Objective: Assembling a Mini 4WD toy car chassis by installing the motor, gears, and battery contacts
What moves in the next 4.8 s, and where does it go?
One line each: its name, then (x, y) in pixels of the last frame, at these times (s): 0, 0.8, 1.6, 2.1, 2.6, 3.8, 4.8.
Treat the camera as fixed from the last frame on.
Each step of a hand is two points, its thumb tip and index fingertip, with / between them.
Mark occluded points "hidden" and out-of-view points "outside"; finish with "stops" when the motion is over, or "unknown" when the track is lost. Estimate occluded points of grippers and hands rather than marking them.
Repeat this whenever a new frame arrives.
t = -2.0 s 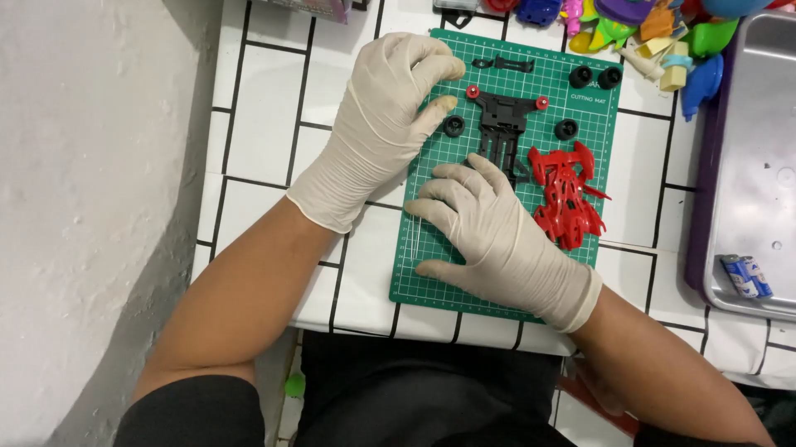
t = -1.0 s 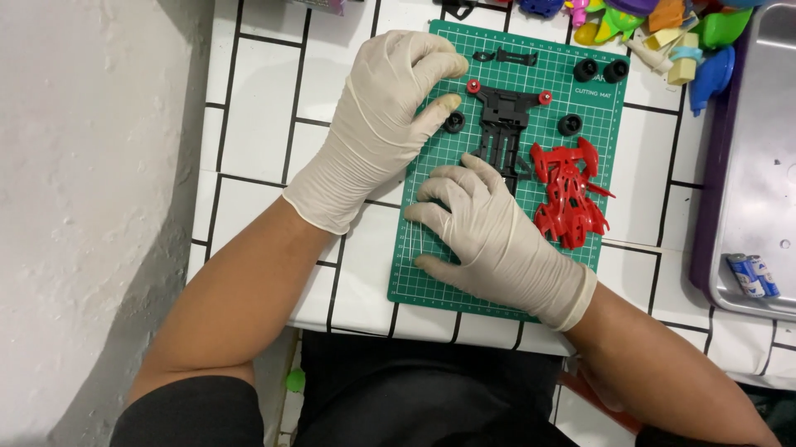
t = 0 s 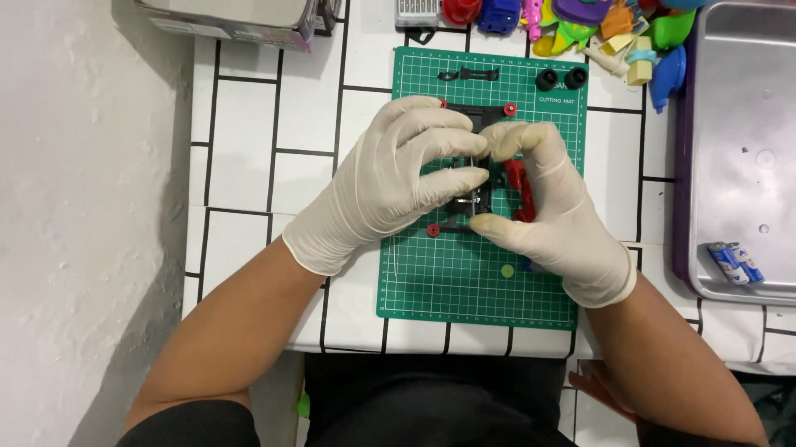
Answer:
thin metal axle: (473, 189) (484, 162) (469, 162) (486, 146) (478, 167) (483, 179) (448, 115)
black toy wheel: (424, 140) (424, 140) (424, 140) (424, 140) (454, 155) (466, 177) (441, 146)
left hand: (483, 163)/(485, 170) (466, 157)/(471, 154) (465, 165)/(464, 139) (431, 157)/(426, 125) (474, 162)/(483, 129) (476, 191)/(492, 147) (465, 158)/(443, 140)
right hand: (473, 217)/(500, 161) (487, 165)/(491, 169) (471, 171)/(473, 170) (490, 162)/(486, 149) (489, 179)/(482, 170) (495, 179)/(487, 178) (477, 175)/(484, 142)

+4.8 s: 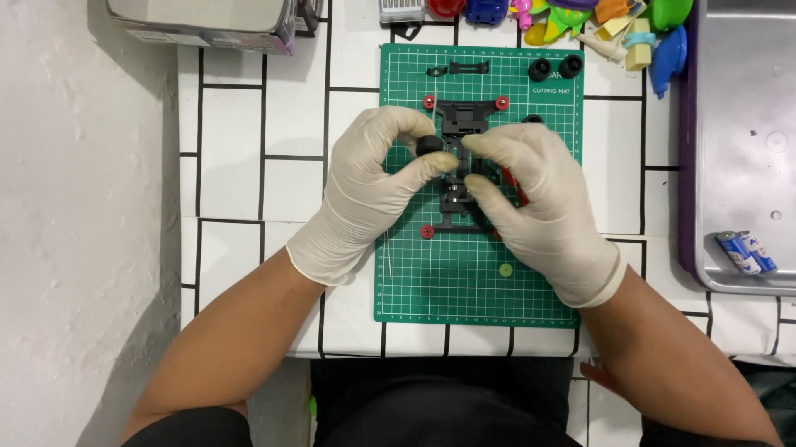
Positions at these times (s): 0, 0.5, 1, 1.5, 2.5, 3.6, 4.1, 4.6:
black toy car chassis with red rollers: (463, 169) (463, 169) (463, 169) (463, 169) (462, 166) (460, 144) (470, 151) (471, 152)
thin metal axle: (434, 114) (487, 128) (476, 140) (468, 141) (511, 126) (504, 115) (506, 119) hidden
black toy wheel: (429, 147) (471, 164) (517, 130) (508, 134) (550, 124) (531, 122) stops
left hand: (455, 158)/(431, 140) (460, 186)/(471, 140) (449, 135)/(448, 146) (430, 132)/(436, 150) (450, 160)/(430, 166) (440, 143)/(445, 110) (451, 154)/(454, 119) (451, 156)/(457, 119)
right hand: (469, 174)/(474, 140) (463, 171)/(481, 155) (527, 146)/(514, 111) (507, 150)/(512, 118) (548, 132)/(540, 110) (531, 131)/(532, 105) (525, 133)/(532, 107) (528, 132)/(537, 112)

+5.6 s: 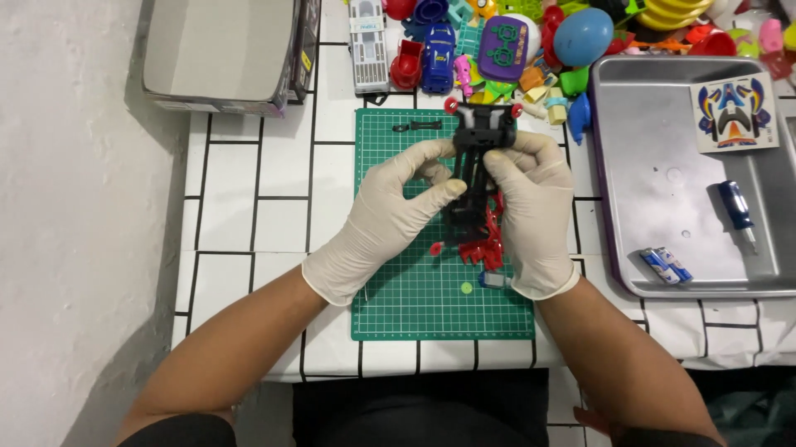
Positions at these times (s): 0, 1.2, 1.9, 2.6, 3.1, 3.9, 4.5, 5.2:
black toy car chassis with red rollers: (473, 174) (453, 186) (451, 187) (447, 187) (444, 189) (443, 187) (440, 180) (437, 179)
black toy wheel: (509, 134) (480, 144) (481, 148) (476, 150) (474, 154) (475, 151) (475, 148) (468, 140)
left hand: (467, 184)/(456, 151) (411, 155)/(413, 127) (416, 170)/(413, 145) (416, 172)/(410, 148) (417, 175)/(411, 152) (427, 181)/(411, 139) (435, 188)/(434, 171) (423, 186)/(429, 170)
right hand: (480, 151)/(502, 138) (460, 163)/(480, 147) (465, 169)/(484, 154) (460, 169)/(480, 155) (459, 173)/(477, 163) (459, 171)/(477, 156) (453, 167)/(491, 159) (467, 166)/(490, 146)

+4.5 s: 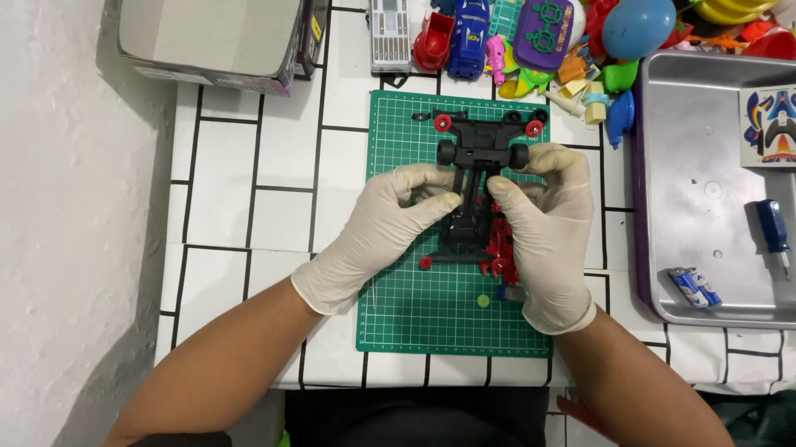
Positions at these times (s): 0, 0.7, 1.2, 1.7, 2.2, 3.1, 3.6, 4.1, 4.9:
black toy car chassis with red rollers: (474, 190) (468, 187) (468, 202) (467, 203) (461, 203) (429, 223) stops
black toy wheel: (519, 156) (509, 145) (510, 173) (501, 177) hidden hidden hidden (460, 188) (460, 188)
black toy wheel: (445, 153) (436, 145) (456, 160) (455, 162) (452, 160) (403, 186) (407, 188) (407, 188) hidden
left hand: (466, 197)/(464, 177) (451, 192)/(457, 174) (459, 209)/(465, 196) (457, 208)/(462, 199) (454, 205)/(455, 197) (377, 128)/(385, 129) (390, 139)/(401, 141) (407, 158)/(418, 142) (415, 169)/(423, 166)
right hand: (489, 176)/(533, 169) (506, 176)/(536, 156) (489, 187)/(505, 133) (487, 183)/(488, 147) (487, 180)/(483, 146) (446, 195)/(430, 169) (457, 171)/(454, 157) (516, 140)/(532, 180) (524, 299)/(522, 288)

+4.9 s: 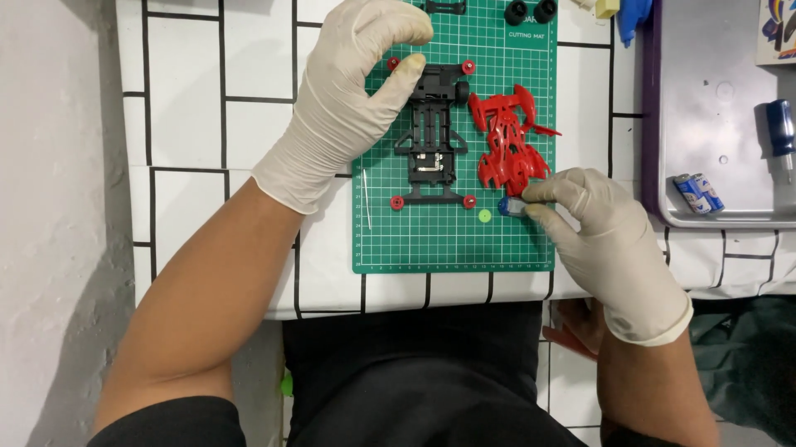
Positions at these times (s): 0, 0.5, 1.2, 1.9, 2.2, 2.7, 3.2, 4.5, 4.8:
small silver motor with blue cap: (514, 207) (509, 213) (459, 83) (466, 95) (470, 95) (476, 105) (466, 115) (428, 154) (428, 154)
left hand: (414, 49)/(425, 42) (415, 47)/(422, 52) (431, 67)/(430, 77) (460, 94)/(470, 72) (461, 98)/(473, 72) (460, 105)/(480, 73) (432, 60)/(447, 46) (431, 135)/(436, 54) (431, 135)/(436, 53)
right hand: (531, 209)/(529, 197) (515, 222)/(524, 213) (468, 93)/(466, 68) (482, 109)/(480, 89) (501, 85)/(476, 100) (499, 94)/(472, 107) (475, 118)/(459, 94) (435, 160)/(430, 137) (436, 159)/(427, 138)

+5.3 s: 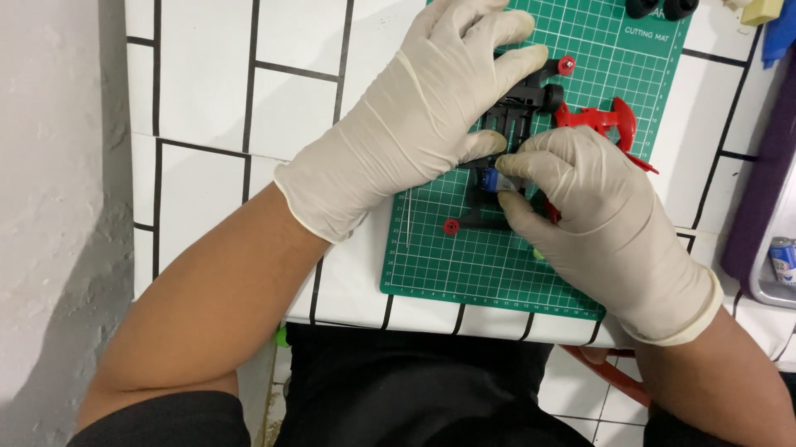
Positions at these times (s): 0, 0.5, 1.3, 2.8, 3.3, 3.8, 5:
small silver motor with blue cap: (499, 181) (500, 180) (497, 178) (504, 175) (509, 172) (517, 173) (517, 173)
thin metal axle: (409, 221) (409, 221) (409, 221) (409, 221) (409, 221) (411, 208) (569, 127)
left hand: (500, 142)/(536, 51) (494, 136)/(539, 51) (489, 135)/(533, 52) (514, 148)/(552, 47) (530, 106)/(547, 18) (538, 44)/outside (581, 129)/(559, 124)
right hand: (507, 184)/(503, 166) (510, 181)/(506, 165) (505, 179)/(506, 172) (510, 182)/(530, 174) (509, 170)/(523, 158) (411, 213)/(418, 221) (600, 123)/(606, 127)

